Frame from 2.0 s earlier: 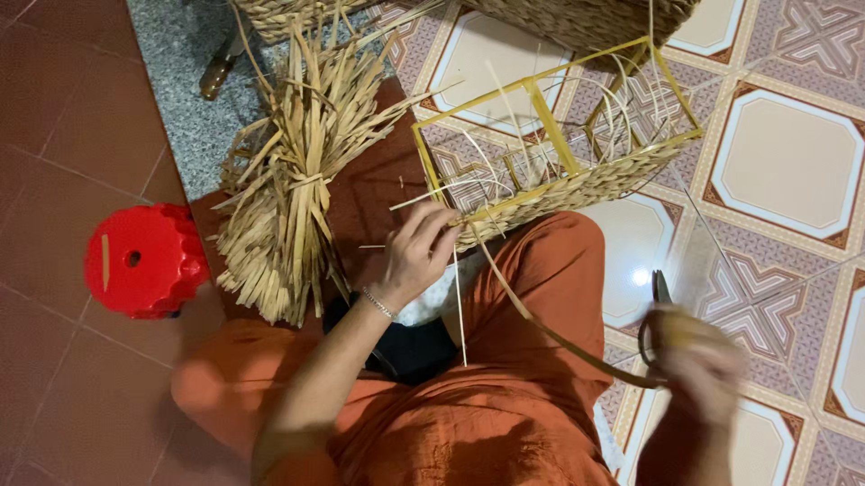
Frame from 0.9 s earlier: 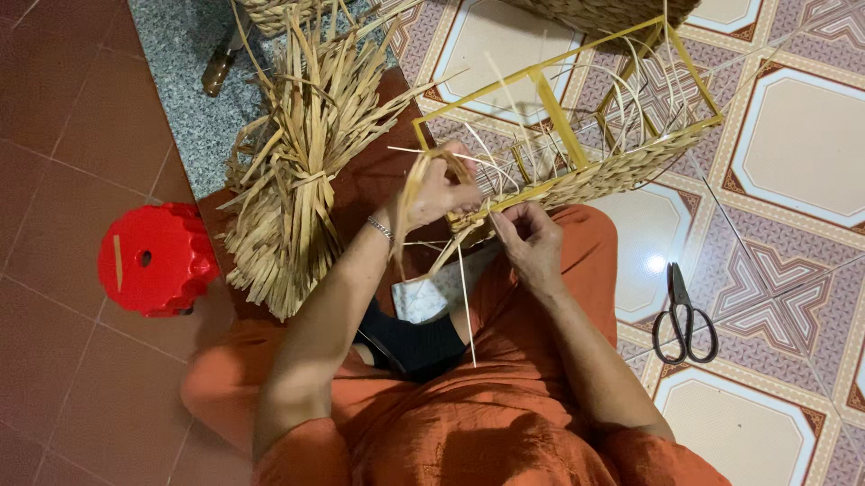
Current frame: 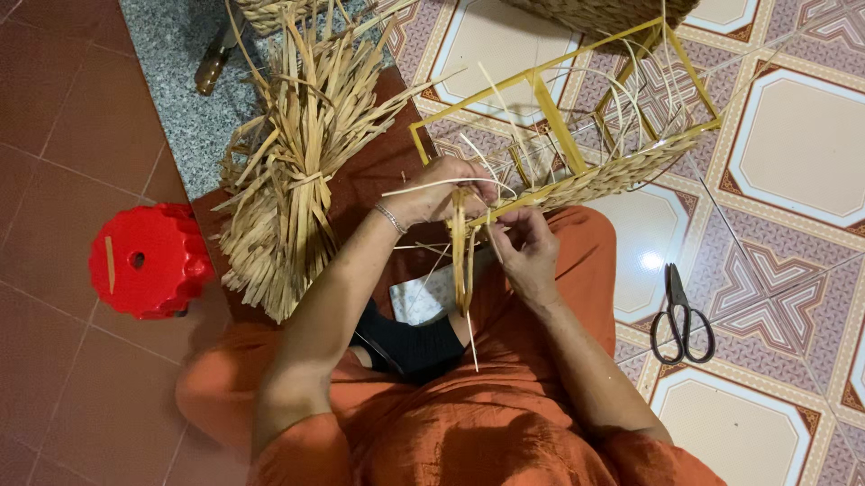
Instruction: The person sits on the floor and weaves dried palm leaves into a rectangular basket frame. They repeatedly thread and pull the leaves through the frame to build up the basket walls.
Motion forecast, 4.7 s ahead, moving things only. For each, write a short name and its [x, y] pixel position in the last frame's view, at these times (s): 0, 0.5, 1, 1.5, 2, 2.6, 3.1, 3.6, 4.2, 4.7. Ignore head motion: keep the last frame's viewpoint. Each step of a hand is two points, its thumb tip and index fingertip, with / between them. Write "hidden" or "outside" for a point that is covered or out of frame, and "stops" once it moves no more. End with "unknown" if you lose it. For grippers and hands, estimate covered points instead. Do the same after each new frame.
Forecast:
long dried palm leaf strip: [459, 257] [446, 249] [600, 268] [599, 248] [596, 251] [571, 286] [662, 301] [541, 260] [544, 253] [531, 262]
left hand: [479, 211]/[486, 201] [477, 199]/[484, 194] [467, 224]/[486, 218] [486, 229]/[483, 213] [482, 203]/[476, 209] [466, 184]/[476, 192] [472, 199]/[495, 184] [479, 211]/[487, 196] [490, 216]/[502, 168] [487, 205]/[498, 197]
right hand: [493, 224]/[505, 220] [544, 248]/[545, 251] [723, 317]/[729, 322] [524, 236]/[530, 220] [518, 239]/[539, 250] [659, 342]/[639, 327] [808, 344]/[766, 344] [570, 274]/[566, 294] [584, 274]/[571, 288] [576, 246]/[544, 259]

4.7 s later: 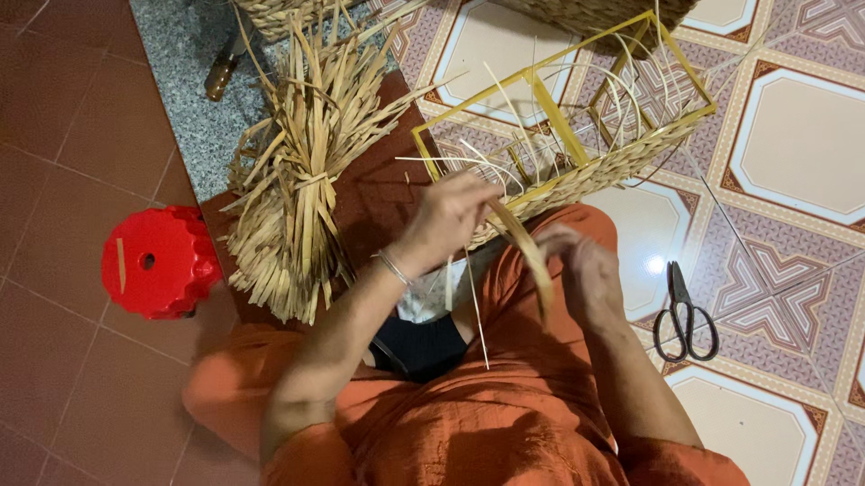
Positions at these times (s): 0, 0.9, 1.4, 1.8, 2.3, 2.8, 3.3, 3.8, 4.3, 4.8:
long dried palm leaf strip: [532, 257] [474, 267] [472, 267] [477, 266] [491, 265] [584, 261] [559, 248] [527, 250] [580, 245] [633, 242]
left hand: [489, 201]/[500, 194] [488, 206]/[484, 197] [490, 210]/[481, 200] [487, 199]/[494, 195] [493, 205]/[494, 194] [486, 211]/[496, 198] [483, 223]/[487, 181] [483, 221]/[490, 206] [486, 219]/[484, 213] [473, 197]/[487, 194]
right hand: [576, 239]/[545, 253] [497, 216]/[513, 219] [496, 217]/[509, 217] [498, 220]/[510, 215] [546, 242]/[549, 242] [660, 301]/[671, 298] [515, 230]/[523, 227] [536, 262]/[545, 260] [605, 250]/[611, 253] [762, 310]/[783, 285]

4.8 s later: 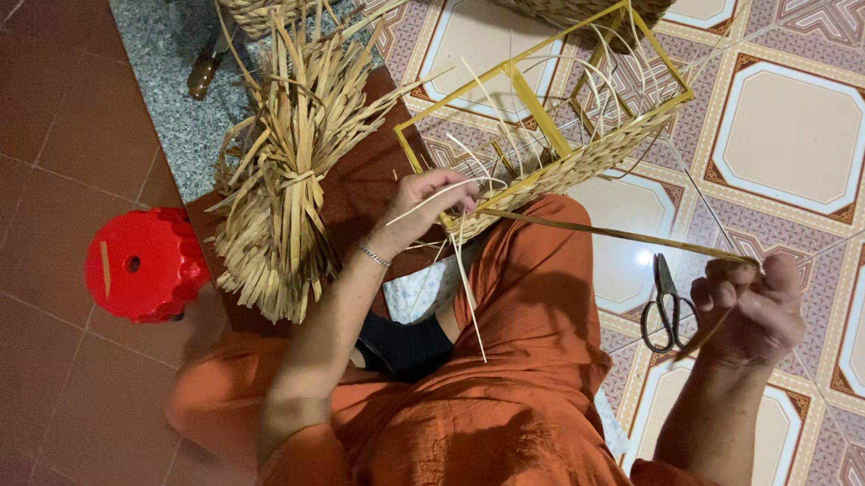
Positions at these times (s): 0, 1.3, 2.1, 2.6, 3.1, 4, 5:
long dried palm leaf strip: [622, 235] [488, 250] [495, 230] [482, 242] [542, 230] [557, 240] [588, 255]
left hand: [462, 194]/[475, 190] [470, 189]/[475, 183] [479, 202]/[477, 193] [481, 198]/[481, 196] [484, 204]/[485, 196] [479, 218]/[475, 205] [490, 193]/[490, 180]
right hand: [750, 300]/[769, 275] [520, 219]/[504, 228] [490, 214]/[500, 214] [483, 223]/[493, 212] [586, 244]/[591, 245] [526, 230]/[534, 224] [715, 285]/[682, 290]

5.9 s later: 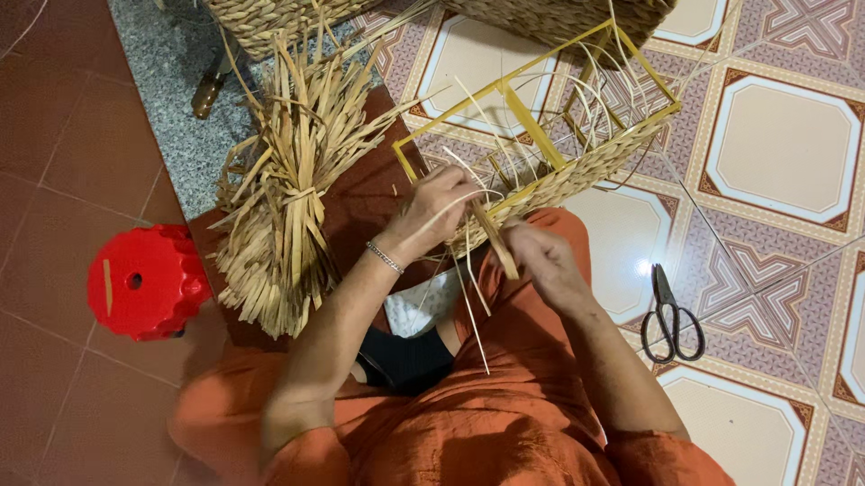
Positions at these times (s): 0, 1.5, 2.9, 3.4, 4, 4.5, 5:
long dried palm leaf strip: [499, 246] [482, 228] [531, 222] [533, 248] [599, 253] [564, 279] [511, 231]
left hand: [468, 193]/[479, 191] [489, 178]/[491, 184] [490, 202]/[488, 200] [487, 196]/[491, 197] [498, 178]/[498, 185] [481, 197]/[481, 184] [481, 210]/[489, 191]
right hand: [520, 234]/[516, 257] [500, 218]/[509, 210] [527, 228]/[535, 221] [552, 264]/[555, 266] [693, 320]/[694, 296] [620, 295]/[614, 310] [531, 248]/[528, 266]

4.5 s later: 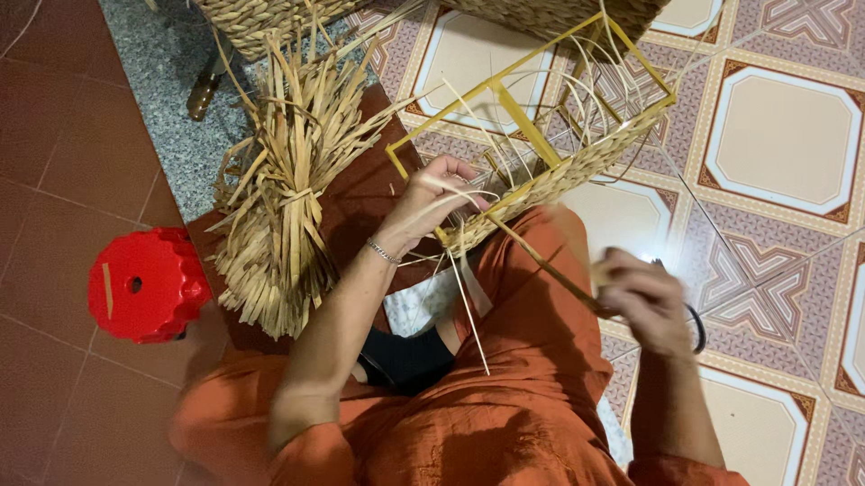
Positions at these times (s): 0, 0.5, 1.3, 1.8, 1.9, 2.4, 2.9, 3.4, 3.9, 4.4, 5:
long dried palm leaf strip: [557, 274] [504, 227] [499, 227] [502, 228] [504, 227] [523, 243] [545, 244] [522, 240] [586, 240] [551, 253] [495, 217]
left hand: [473, 194]/[473, 181] [473, 207]/[480, 188] [479, 198]/[481, 190] [477, 207]/[489, 198] [483, 206]/[487, 191] [476, 206]/[484, 198] [481, 227]/[493, 201] [483, 226]/[483, 211] [481, 222]/[487, 209] [482, 205]/[498, 188] [475, 200]/[491, 187]
right hand: [612, 289]/[607, 304] [524, 244]/[522, 261] [495, 216]/[501, 213] [495, 221]/[503, 215] [497, 223]/[502, 217] [561, 262]/[560, 263] [597, 262]/[601, 244] [525, 248]/[532, 248] [683, 273]/[672, 263] [580, 279]/[577, 293] [509, 222]/[509, 246]

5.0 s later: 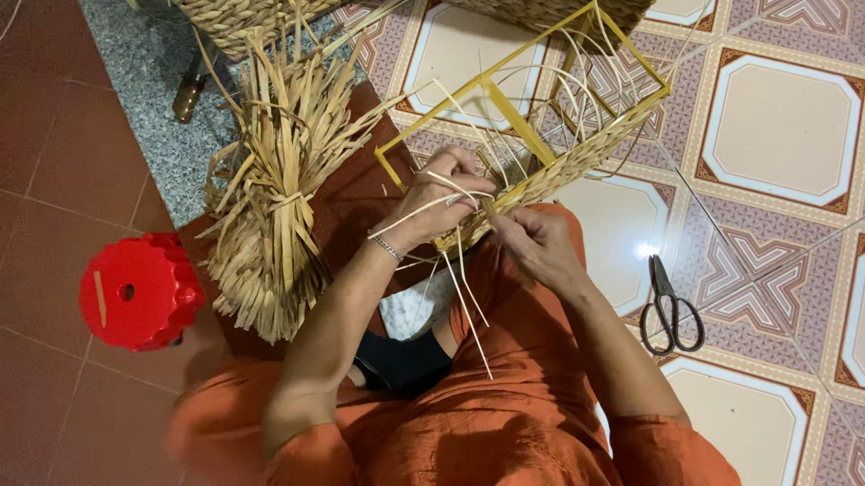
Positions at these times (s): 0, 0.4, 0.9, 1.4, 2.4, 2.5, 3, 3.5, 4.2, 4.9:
long dried palm leaf strip: [493, 216] [494, 222] [492, 225] [500, 219] [574, 228] [574, 225] [554, 219] [549, 227] [561, 255] [511, 242]
left hand: [473, 199]/[490, 186] [471, 190]/[480, 180] [485, 189]/[483, 189] [476, 207]/[490, 201] [487, 207]/[493, 193] [486, 207]/[494, 192] [488, 230]/[494, 199] [489, 223]/[494, 206] [482, 193]/[495, 177] [474, 191]/[487, 180]
right hand: [507, 222]/[508, 246] [507, 213]/[513, 210] [498, 209]/[509, 209] [495, 215]/[509, 205] [636, 248]/[646, 253] [637, 246]/[648, 241] [514, 216]/[531, 216] [574, 227]/[567, 219] [651, 256]/[623, 274] [510, 198]/[512, 223]

